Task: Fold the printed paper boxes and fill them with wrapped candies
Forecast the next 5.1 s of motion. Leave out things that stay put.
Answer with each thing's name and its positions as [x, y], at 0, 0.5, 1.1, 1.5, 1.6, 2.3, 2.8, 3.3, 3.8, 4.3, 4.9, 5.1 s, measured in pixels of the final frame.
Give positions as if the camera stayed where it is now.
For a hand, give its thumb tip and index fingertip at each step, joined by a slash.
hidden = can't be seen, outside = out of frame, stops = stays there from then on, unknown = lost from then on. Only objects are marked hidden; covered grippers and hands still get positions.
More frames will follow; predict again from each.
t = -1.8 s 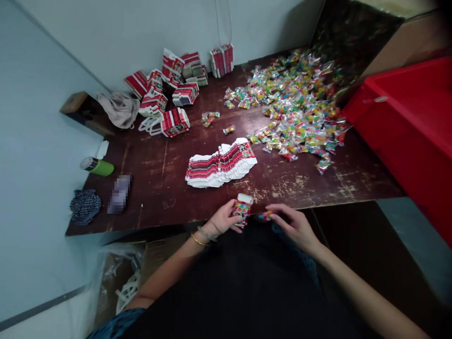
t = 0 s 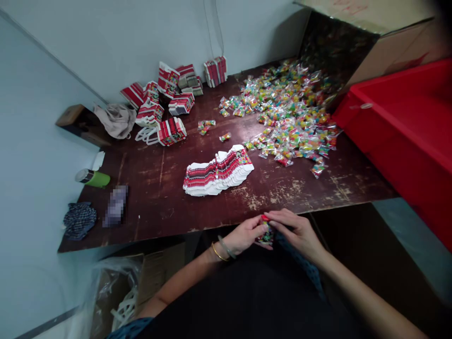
printed paper candy box: [243, 157] [241, 159] [237, 203] [250, 238] [249, 235] [262, 253] [257, 254] [242, 252] [250, 222] [255, 220] [255, 223] [251, 221]
clear-wrapped colorful candy: [319, 169] [319, 169] [319, 169] [319, 169] [319, 169] [319, 169] [319, 169] [320, 170] [273, 205] [260, 207] hidden hidden
left hand: [270, 228]/[275, 220] [253, 217]/[257, 213] [249, 207]/[255, 202] [266, 240]/[262, 229] [271, 241]/[263, 232] [260, 244]/[263, 239] [260, 248]/[263, 225] [236, 255]/[246, 246] [258, 227]/[257, 215] [267, 233]/[264, 210] [257, 219]/[265, 218] [255, 217]/[265, 215]
right hand: [281, 224]/[271, 216] [243, 171]/[238, 157] [258, 217]/[247, 212] [250, 226]/[252, 225] [253, 231]/[259, 233] [266, 242]/[263, 238] [258, 238]/[253, 241] [305, 189]/[304, 176] [277, 226]/[271, 212] [264, 203]/[266, 206] [259, 220]/[254, 211] [259, 219]/[250, 214]

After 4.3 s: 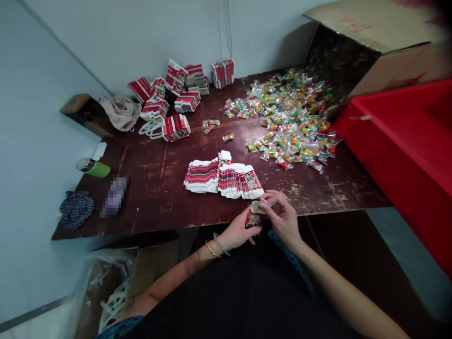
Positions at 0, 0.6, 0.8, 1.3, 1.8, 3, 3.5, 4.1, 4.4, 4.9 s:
printed paper candy box: [252, 182] [252, 182] [252, 182] [252, 182] [252, 182] [252, 195] [256, 221] [248, 248] stops
printed paper candy box: hidden hidden hidden hidden hidden [258, 199] [254, 190] stops
left hand: [264, 231]/[262, 209] [255, 216]/[262, 216] [253, 215]/[262, 214] [260, 225]/[263, 221] [252, 212]/[256, 209] [259, 201]/[250, 180] [274, 223]/[268, 211] [248, 239]/[252, 238] [247, 238]/[244, 218] [247, 237]/[256, 226]
right hand: [263, 201]/[265, 204] [257, 217]/[252, 209] [258, 216]/[249, 211] [258, 220]/[252, 211] [276, 210]/[269, 192] [264, 191]/[265, 191] [261, 214]/[261, 217] [259, 234]/[253, 234] [254, 239]/[248, 237] [246, 233]/[243, 238]

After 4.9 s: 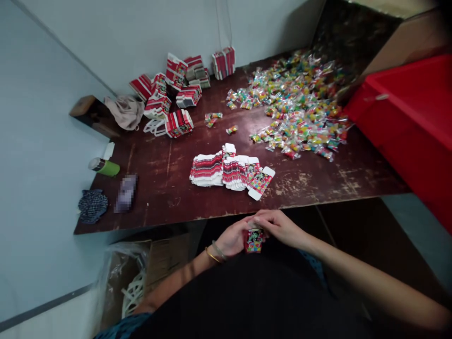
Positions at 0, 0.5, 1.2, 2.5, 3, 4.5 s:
printed paper candy box: [254, 239] [252, 239] [257, 199] [259, 208] [313, 230] hidden
printed paper candy box: [261, 183] [261, 183] [261, 183] [261, 183] [261, 183] [264, 223]
clear-wrapped colorful candy: [326, 153] [326, 153] [290, 187] hidden hidden hidden
clear-wrapped blue-green candy: hidden hidden [309, 179] [298, 178] stops
left hand: [254, 227]/[263, 216] [254, 232]/[257, 214] [263, 208]/[263, 197] [264, 207]/[272, 204] [273, 215]/[276, 210] [263, 218]/[263, 205]
right hand: [253, 222]/[250, 228] [254, 236]/[243, 229] [291, 208]/[285, 194] [271, 205]/[261, 198] [303, 220]/[293, 218] [275, 208]/[275, 212]

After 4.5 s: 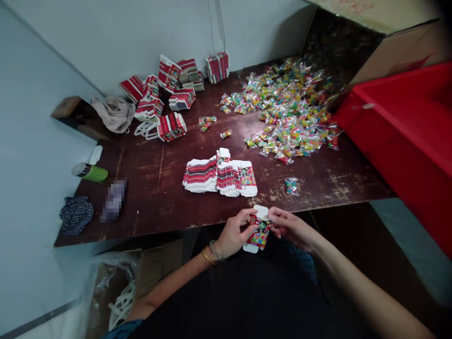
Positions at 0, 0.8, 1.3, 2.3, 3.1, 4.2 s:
printed paper candy box: [258, 231] [252, 247] [244, 226] [257, 217] [251, 220] [251, 226]
clear-wrapped blue-green candy: [292, 186] [292, 186] [281, 215] hidden hidden hidden
left hand: [258, 227]/[258, 213] [256, 243]/[255, 213] [241, 229]/[244, 219] [265, 231]/[264, 215] [257, 223]/[263, 215] [258, 222]/[265, 222]
right hand: [270, 216]/[270, 219] [256, 245]/[245, 239] [281, 217]/[274, 202] [271, 210]/[268, 208] [256, 212]/[253, 210] [260, 225]/[254, 215]

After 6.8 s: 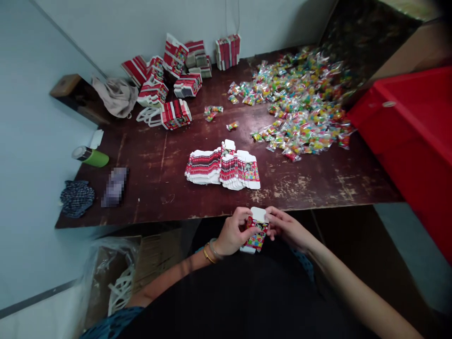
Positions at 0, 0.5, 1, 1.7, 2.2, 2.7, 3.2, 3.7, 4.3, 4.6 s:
printed paper candy box: [256, 233] [248, 242] [248, 241] [262, 202] [253, 202] [252, 209] [258, 209] [253, 214] hidden hidden
clear-wrapped yellow candy: hidden hidden hidden [310, 156] [274, 209] [257, 199] hidden hidden hidden hidden
left hand: [260, 230]/[252, 214] [251, 227]/[251, 210] [250, 238]/[255, 211] [262, 214]/[263, 203] [257, 214]/[259, 199] [260, 218]/[259, 209] [262, 206]/[265, 204] [259, 208]/[266, 202] [248, 202]/[251, 202] [239, 191]/[248, 191]
right hand: [267, 215]/[266, 219] [252, 226]/[244, 230] [257, 233]/[247, 231] [303, 165]/[306, 153] [277, 213]/[273, 207] [262, 201]/[258, 202] [263, 205]/[258, 199] [260, 206]/[253, 198] [251, 182]/[244, 169] [256, 185]/[247, 179]

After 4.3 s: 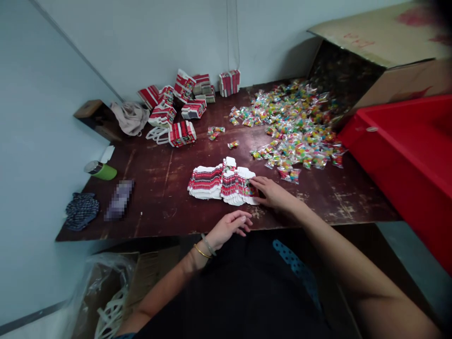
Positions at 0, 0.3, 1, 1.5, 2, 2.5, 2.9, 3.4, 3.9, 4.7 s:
printed paper candy box: [250, 187] [248, 184] [247, 238] [256, 245] [257, 257] [251, 258] [244, 254] [251, 224] [256, 226] [258, 236]
clear-wrapped colorful candy: [294, 175] [294, 175] [294, 175] [294, 175] [294, 175] [294, 175] [294, 176] [268, 231] hidden hidden
left hand: [248, 217]/[252, 218] [239, 206]/[248, 207] [259, 240]/[259, 234] [262, 240]/[251, 221] [259, 246]/[258, 232] [253, 257]/[257, 231] [241, 258]/[255, 243] [261, 232]/[258, 221] [263, 225]/[266, 222] [268, 234]/[272, 231]
right hand: [251, 198]/[244, 185] [255, 201]/[247, 195] [252, 226]/[253, 230] [264, 233]/[262, 225] [261, 250]/[257, 245] [253, 246]/[246, 244] [281, 191]/[278, 181] [275, 227]/[269, 217] [268, 220]/[261, 216] [266, 230]/[259, 220]

